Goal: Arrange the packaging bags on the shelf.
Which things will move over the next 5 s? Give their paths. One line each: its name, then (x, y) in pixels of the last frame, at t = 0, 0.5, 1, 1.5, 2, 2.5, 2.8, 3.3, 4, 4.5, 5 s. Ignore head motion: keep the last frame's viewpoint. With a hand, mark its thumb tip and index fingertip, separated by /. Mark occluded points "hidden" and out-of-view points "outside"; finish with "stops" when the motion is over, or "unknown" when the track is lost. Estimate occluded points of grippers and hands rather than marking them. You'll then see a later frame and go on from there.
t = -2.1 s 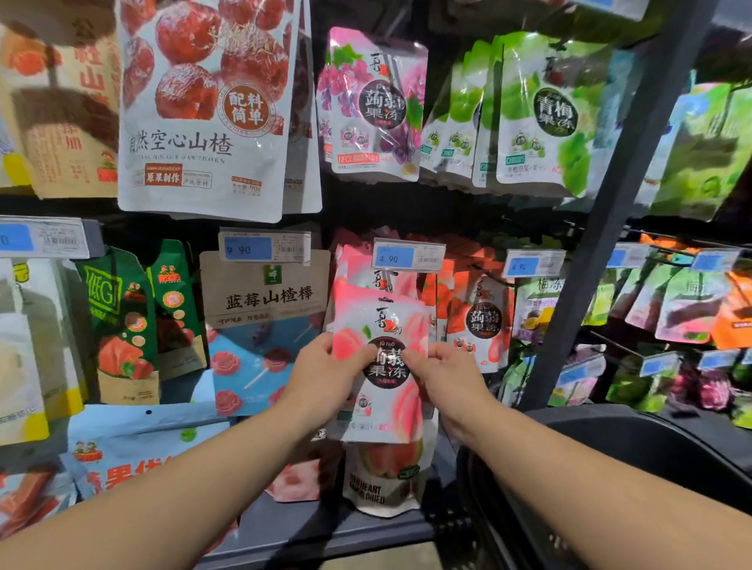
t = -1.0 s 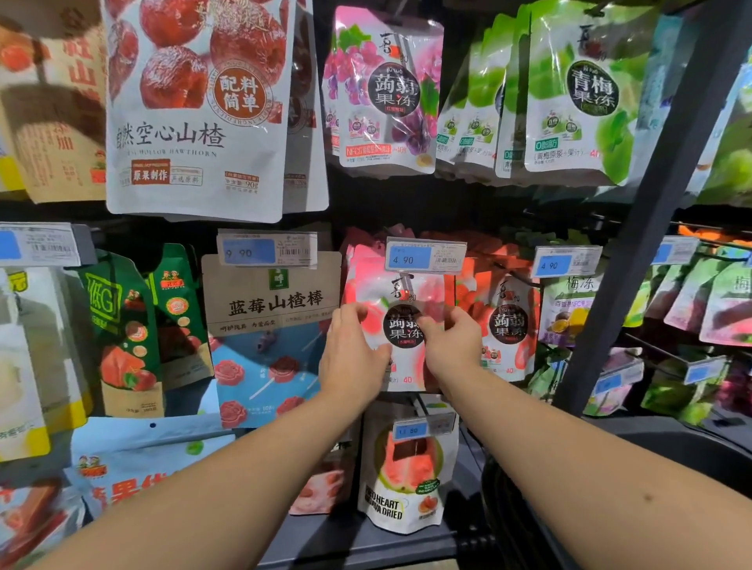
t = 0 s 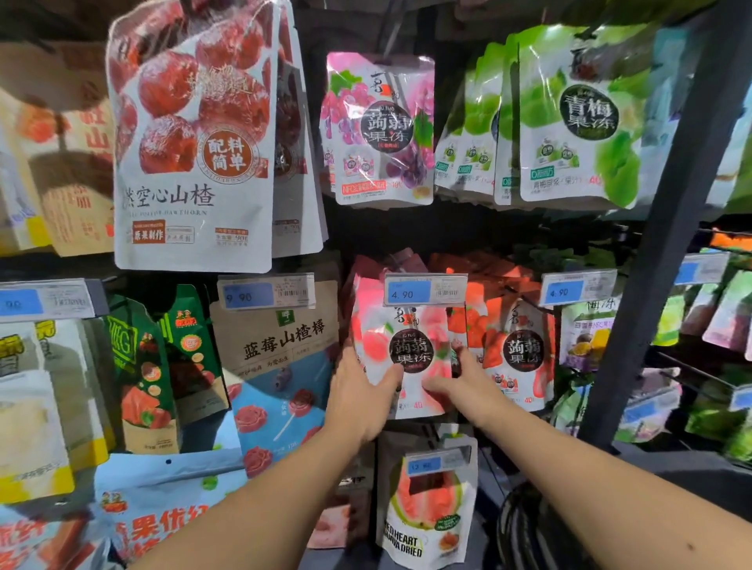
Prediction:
pink peach jelly pouch: (404, 347) (405, 350) (402, 350) (405, 361) (399, 362) (396, 364) (397, 364) (404, 368) (406, 363) (406, 365) (397, 345)
left hand: (402, 366)/(368, 353) (406, 367)/(369, 346) (408, 365)/(367, 350) (398, 347)/(376, 347) (398, 334)/(402, 351) (394, 339)/(399, 353) (398, 337)/(398, 347) (408, 340)/(374, 330) (417, 372)/(377, 346) (407, 392)/(376, 351) (405, 364)/(379, 339)
right hand: (424, 379)/(437, 348) (420, 378)/(425, 366) (418, 375)/(420, 377) (448, 325)/(428, 330) (444, 361)/(432, 350) (443, 371)/(430, 362) (439, 377)/(427, 369) (459, 327)/(442, 342) (444, 357)/(442, 341) (409, 388)/(425, 357) (403, 361)/(414, 354)

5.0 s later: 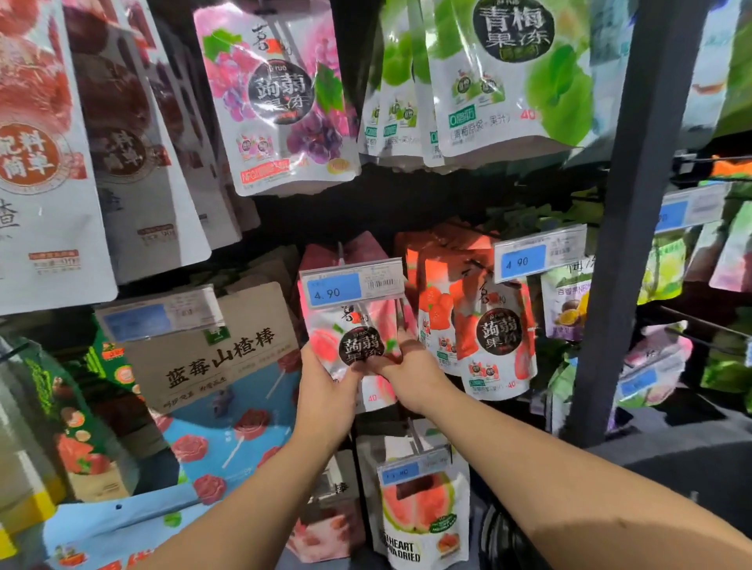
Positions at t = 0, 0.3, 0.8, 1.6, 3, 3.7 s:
pink peach jelly pouch: (356, 343) (361, 348) (362, 351) (361, 360) (349, 373) (349, 385)
left hand: (365, 364)/(333, 341) (369, 368)/(330, 347) (352, 354)/(330, 338) (308, 295)/(338, 310) (286, 314)/(333, 322) (310, 310)/(332, 332)
right hand: (364, 360)/(379, 350) (410, 337)/(412, 316) (428, 311)/(433, 299) (400, 307)/(401, 306) (407, 309)/(398, 305) (391, 325)/(387, 343)

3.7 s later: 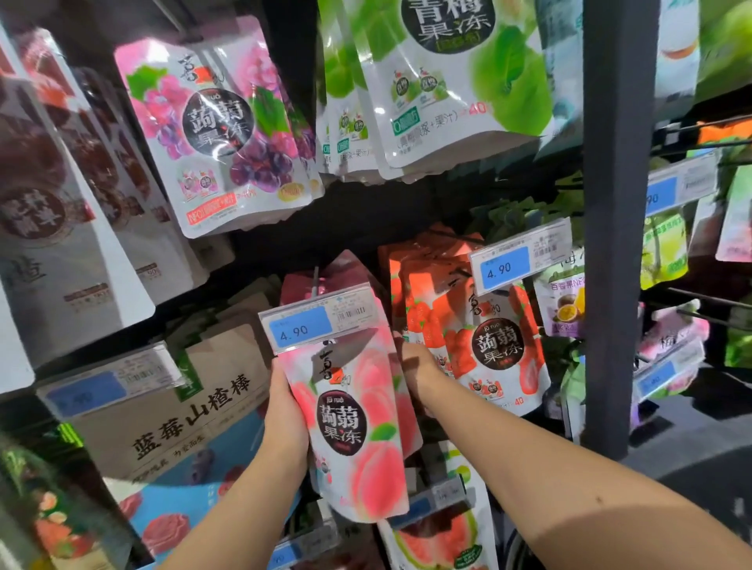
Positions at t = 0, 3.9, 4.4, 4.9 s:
pink peach jelly pouch: (344, 418) (348, 393) (358, 397) (342, 401)
right hand: (383, 345)/(382, 365) (362, 390)/(366, 358) (355, 409)/(376, 364) (357, 404)/(378, 370)

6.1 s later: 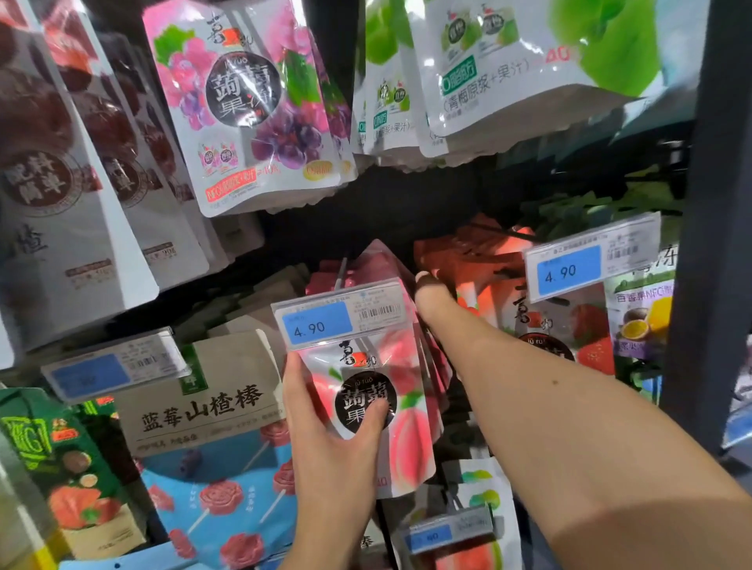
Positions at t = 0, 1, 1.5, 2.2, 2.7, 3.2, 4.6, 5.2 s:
red strawberry jelly pouch: (550, 341) (550, 341) (550, 341) (550, 341) (534, 350) (537, 349) (528, 345) (530, 331)
left hand: (384, 401)/(304, 343) (391, 405)/(300, 348) (384, 400)/(288, 349) (366, 418)/(299, 373) (429, 452)/(377, 400) (493, 335)/(436, 311) (466, 298)/(435, 305) (466, 293)/(455, 312)
right hand: (425, 290)/(420, 291) (415, 266)/(429, 289) (407, 278)/(404, 296) (428, 339)/(415, 343) (557, 380)/(536, 358) (565, 348)/(558, 316) (541, 371)/(610, 333) (551, 367)/(591, 355)

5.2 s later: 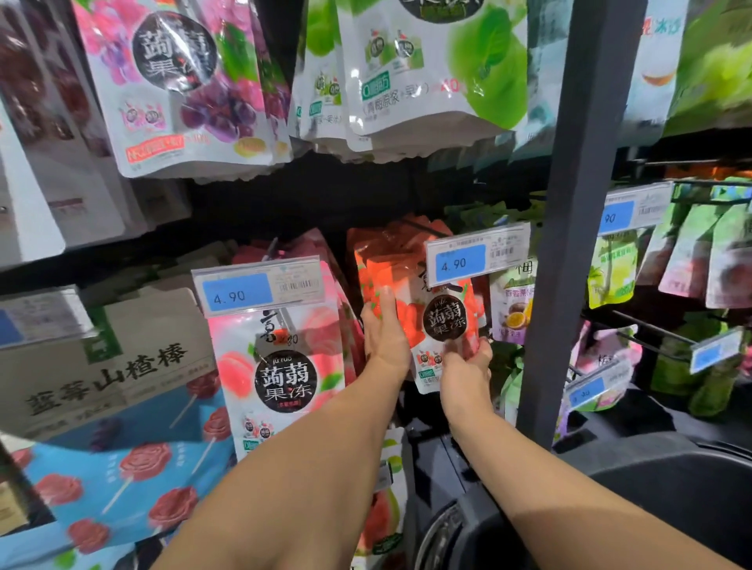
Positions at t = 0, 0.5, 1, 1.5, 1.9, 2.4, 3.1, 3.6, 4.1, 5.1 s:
green plum jelly pouch: (435, 41) (435, 41) (435, 41) (435, 41) (435, 41) (435, 41) (435, 41) (435, 41) (435, 41) (430, 12)
left hand: (386, 279)/(378, 297) (378, 298)/(370, 299) (430, 302)/(380, 298) (414, 299)/(393, 298) (412, 303)/(380, 297) (405, 308)/(368, 275) (390, 295)/(357, 279) (395, 300)/(361, 281) (396, 328)/(368, 273) (367, 29)/(336, 38)
right hand: (453, 348)/(486, 340) (477, 300)/(479, 304) (451, 286)/(450, 284) (452, 282)/(452, 288) (452, 343)/(504, 313) (436, 347)/(474, 325) (457, 309)/(478, 298) (468, 287)/(452, 315) (462, 304)/(467, 307) outside/(527, 18)

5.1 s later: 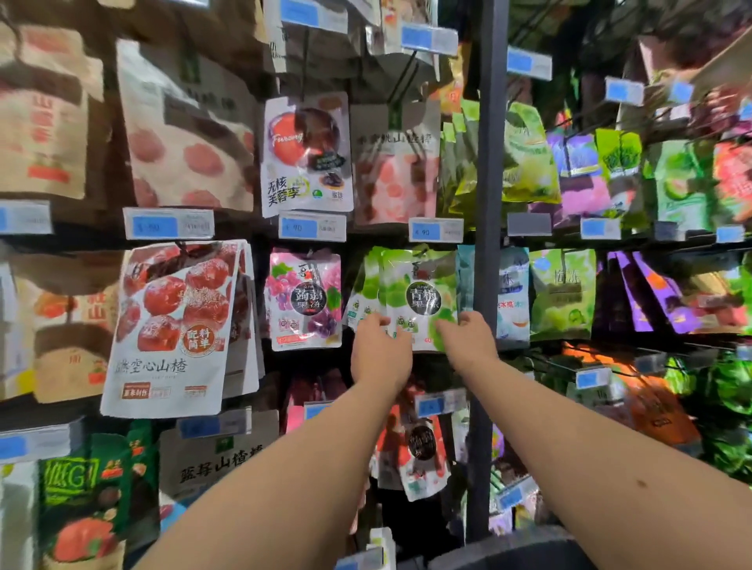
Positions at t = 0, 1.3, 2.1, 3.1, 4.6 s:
green plum jelly pouch: (419, 299) (409, 307) (400, 308) (406, 305) (418, 305)
left hand: (401, 326)/(387, 319) (391, 280)/(369, 290) (392, 284)/(361, 284) (390, 284)/(359, 290) (365, 287)/(370, 301)
right hand: (436, 318)/(455, 316) (439, 269)/(430, 294) (441, 271)/(433, 298) (446, 267)/(444, 290) (406, 309)/(442, 289)

